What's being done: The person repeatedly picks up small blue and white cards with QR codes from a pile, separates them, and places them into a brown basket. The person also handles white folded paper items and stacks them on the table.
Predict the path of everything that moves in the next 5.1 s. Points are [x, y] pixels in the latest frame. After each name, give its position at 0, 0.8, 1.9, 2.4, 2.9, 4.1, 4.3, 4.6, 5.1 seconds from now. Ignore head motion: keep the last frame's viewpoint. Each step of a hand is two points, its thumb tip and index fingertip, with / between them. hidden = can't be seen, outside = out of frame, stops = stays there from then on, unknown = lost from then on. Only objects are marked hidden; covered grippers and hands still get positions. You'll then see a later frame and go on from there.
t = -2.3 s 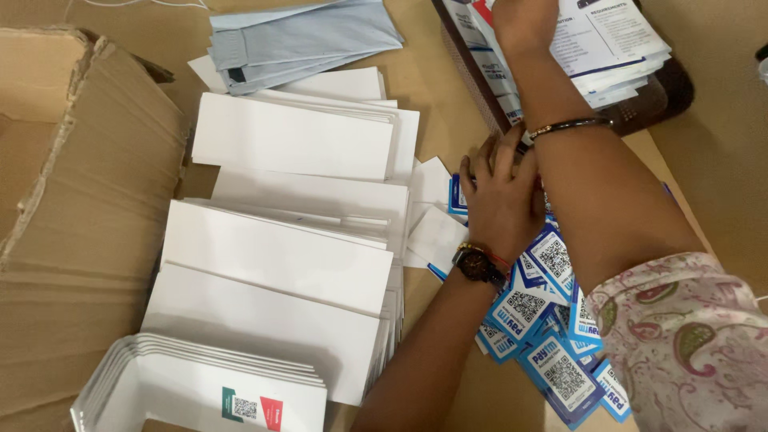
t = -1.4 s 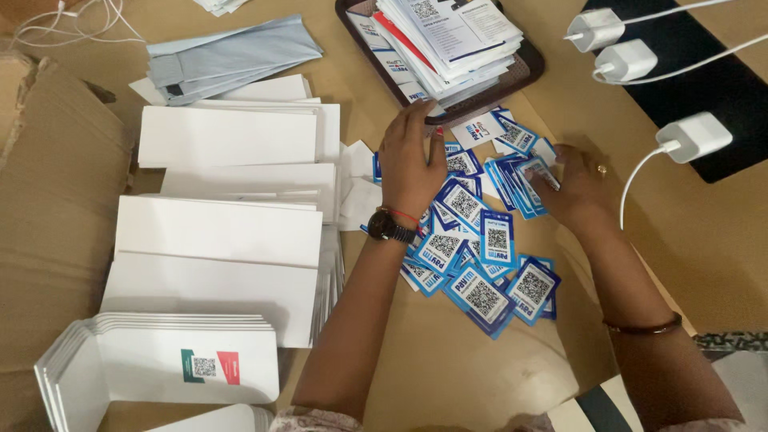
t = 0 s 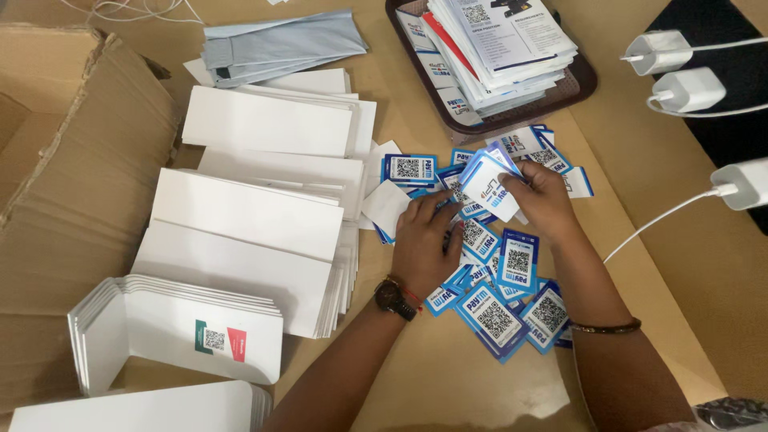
bunch of blue and white QR cards: [491, 182] [452, 187] [432, 182] [443, 195] [437, 219] [413, 209] [416, 206] [463, 97] [451, 88]
left hand: [460, 225]/[461, 205] [430, 202]/[431, 181] [422, 193]/[420, 179] [434, 196]/[432, 184] [421, 181]/[461, 197] [419, 179]/[404, 178] [420, 178]/[408, 178] [448, 202]/[419, 160] [463, 228]/[454, 193]
right hand: [502, 178]/[497, 174] [459, 194]/[456, 178] [446, 197]/[438, 169] [436, 233]/[451, 155] [437, 263]/[431, 179] [424, 227]/[425, 207] [428, 220]/[432, 210] [482, 115]/[489, 105] [465, 103]/[467, 94]

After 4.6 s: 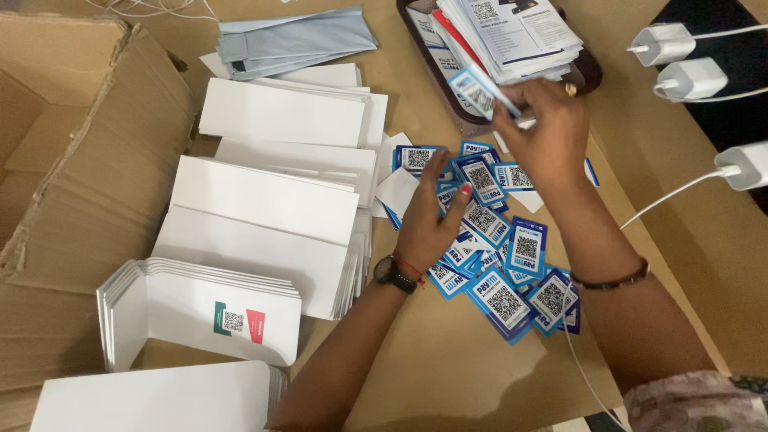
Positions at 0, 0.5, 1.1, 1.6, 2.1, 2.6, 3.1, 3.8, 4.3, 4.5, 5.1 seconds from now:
bunch of blue and white QR cards: [482, 91] [465, 86] [466, 91] [482, 107] stops
bunch of blue and white QR cards: hidden hidden hidden [486, 176] [492, 200] [491, 199] [489, 198] [504, 180] [468, 183] [462, 175] [464, 177]
left hand: [465, 193]/[437, 153] [478, 220]/[469, 186] [477, 220]/[470, 186] [489, 227]/[451, 166] [492, 252]/[455, 170] [491, 257]/[455, 166] [491, 254]/[453, 168] [490, 232]/[463, 172] [458, 194]/[460, 184] [452, 192]/[454, 185] [450, 192]/[450, 174]
right hand: [499, 109]/[507, 100] [478, 100]/[480, 92] [473, 103]/[474, 98] [475, 201]/[492, 170] [483, 222]/[496, 181] [483, 221]/[496, 186] [476, 221]/[494, 187] [506, 191]/[515, 182] [475, 193]/[472, 183] [469, 195]/[483, 181] [480, 186]/[487, 181]

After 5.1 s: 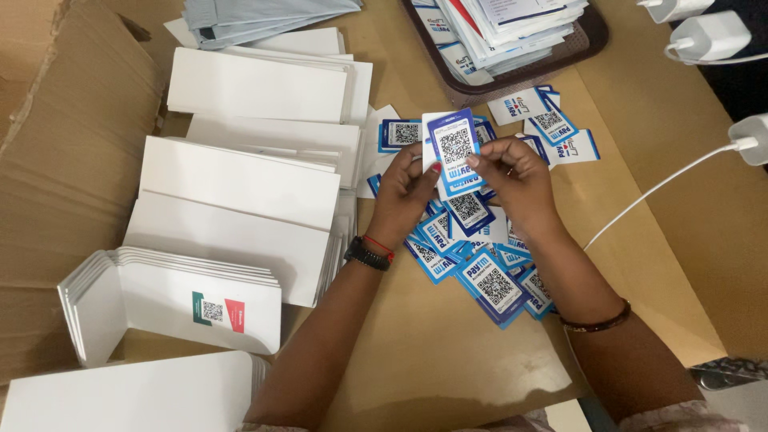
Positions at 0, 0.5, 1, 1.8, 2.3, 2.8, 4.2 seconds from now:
bunch of blue and white QR cards: [452, 151] [453, 151] [452, 153] [455, 168] [439, 162] [467, 158] [461, 157]
left hand: [438, 168]/[438, 148] [436, 166]/[436, 149] [442, 173]/[438, 151] [448, 184]/[445, 150] [415, 164]/[428, 146] [441, 174]/[444, 145] [435, 171]/[436, 151]
right hand: [470, 161]/[477, 156] [479, 154]/[480, 153] [468, 166]/[472, 163] [512, 131]/[529, 122] [465, 191]/[452, 179] [462, 167]/[475, 125] [465, 164]/[470, 154]

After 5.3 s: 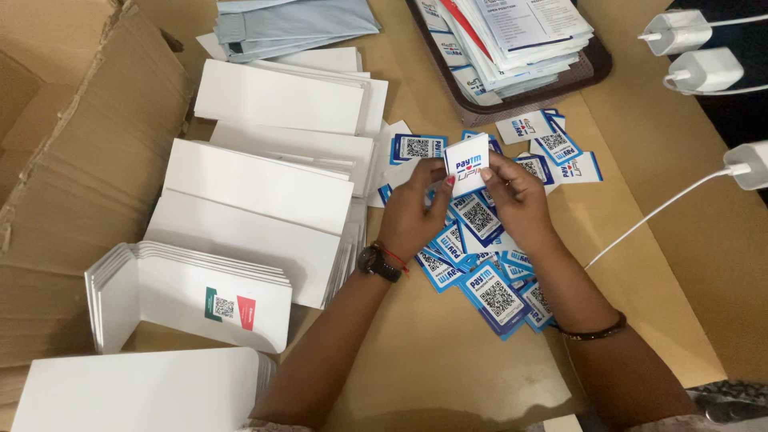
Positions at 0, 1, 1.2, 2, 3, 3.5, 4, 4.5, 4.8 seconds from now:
bunch of blue and white QR cards: [468, 163] [479, 111] [478, 46] [453, 54] [477, 89] stops
bunch of blue and white QR cards: hidden hidden hidden hidden hidden hidden [493, 198] [488, 176] [471, 186]
left hand: [450, 180]/[444, 161] [446, 152]/[449, 148] [482, 140]/[489, 99] [462, 131]/[473, 97] [463, 135]/[477, 98] [466, 118]/[473, 80] [446, 190]/[449, 172] [441, 191]/[447, 173] [439, 189]/[447, 174]
right hand: [483, 173]/[476, 154] [495, 130]/[502, 122] [494, 51]/[504, 51] [446, 48]/[450, 43] outside [518, 156]/[525, 142] [474, 211]/[488, 178] [471, 186]/[493, 165] [490, 171]/[496, 158]

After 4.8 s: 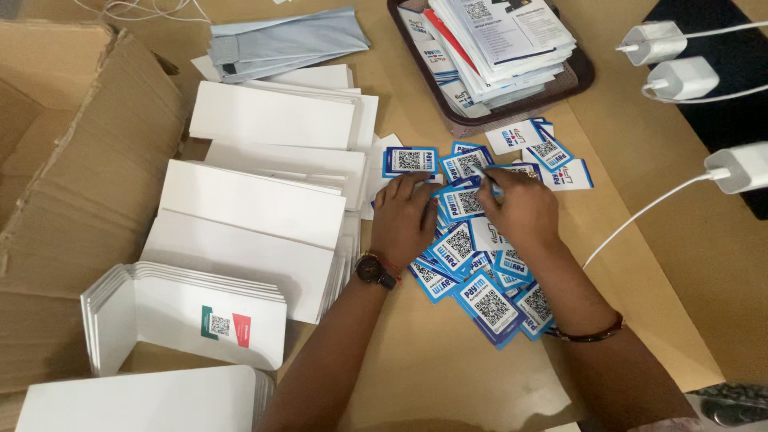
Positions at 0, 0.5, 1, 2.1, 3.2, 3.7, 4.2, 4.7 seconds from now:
bunch of blue and white QR cards: [464, 198] [460, 194] [461, 194] [453, 185] [452, 183] [437, 167] [449, 177] [460, 188]
left hand: [432, 202]/[439, 187] [420, 200]/[429, 178] [431, 200]/[428, 186] [432, 194]/[431, 175] [438, 188]/[444, 177] [415, 175]/[419, 154] [442, 191]/[431, 167] [437, 202]/[438, 175]
right hand: [482, 183]/[488, 170] [455, 219]/[452, 190] [452, 222]/[449, 179] [469, 197]/[463, 177] [462, 192]/[459, 177] [475, 180]/[489, 175] [466, 187]/[483, 155] [456, 198]/[453, 181]

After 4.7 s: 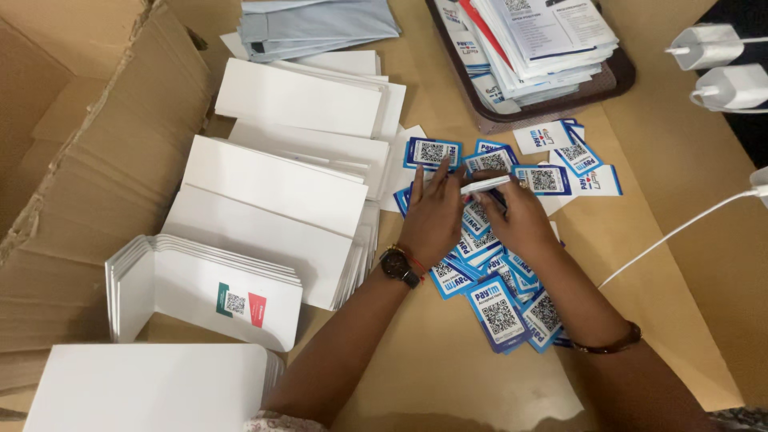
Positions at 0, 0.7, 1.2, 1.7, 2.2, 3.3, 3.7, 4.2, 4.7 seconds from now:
bunch of blue and white QR cards: [485, 185] [457, 164] [451, 178] [500, 71] [482, 78] [483, 94] stops
bunch of blue and white QR cards: hidden hidden hidden hidden hidden [475, 215] [481, 209] [504, 173] [480, 169]
left hand: [460, 198]/[462, 170] [439, 170]/[449, 153] [439, 175]/[457, 167] [446, 185]/[447, 148] [468, 198]/[471, 181] [432, 183]/[435, 163] [438, 190]/[438, 168] [437, 186]/[435, 166] [461, 182]/[460, 177]
right hand: [479, 195]/[478, 177] [483, 183]/[475, 146] [471, 189]/[457, 177] [514, 78]/[516, 60] [491, 96]/[487, 84] [470, 255]/[466, 194] [478, 243]/[474, 191] [518, 185]/[522, 181] [491, 193]/[485, 184]

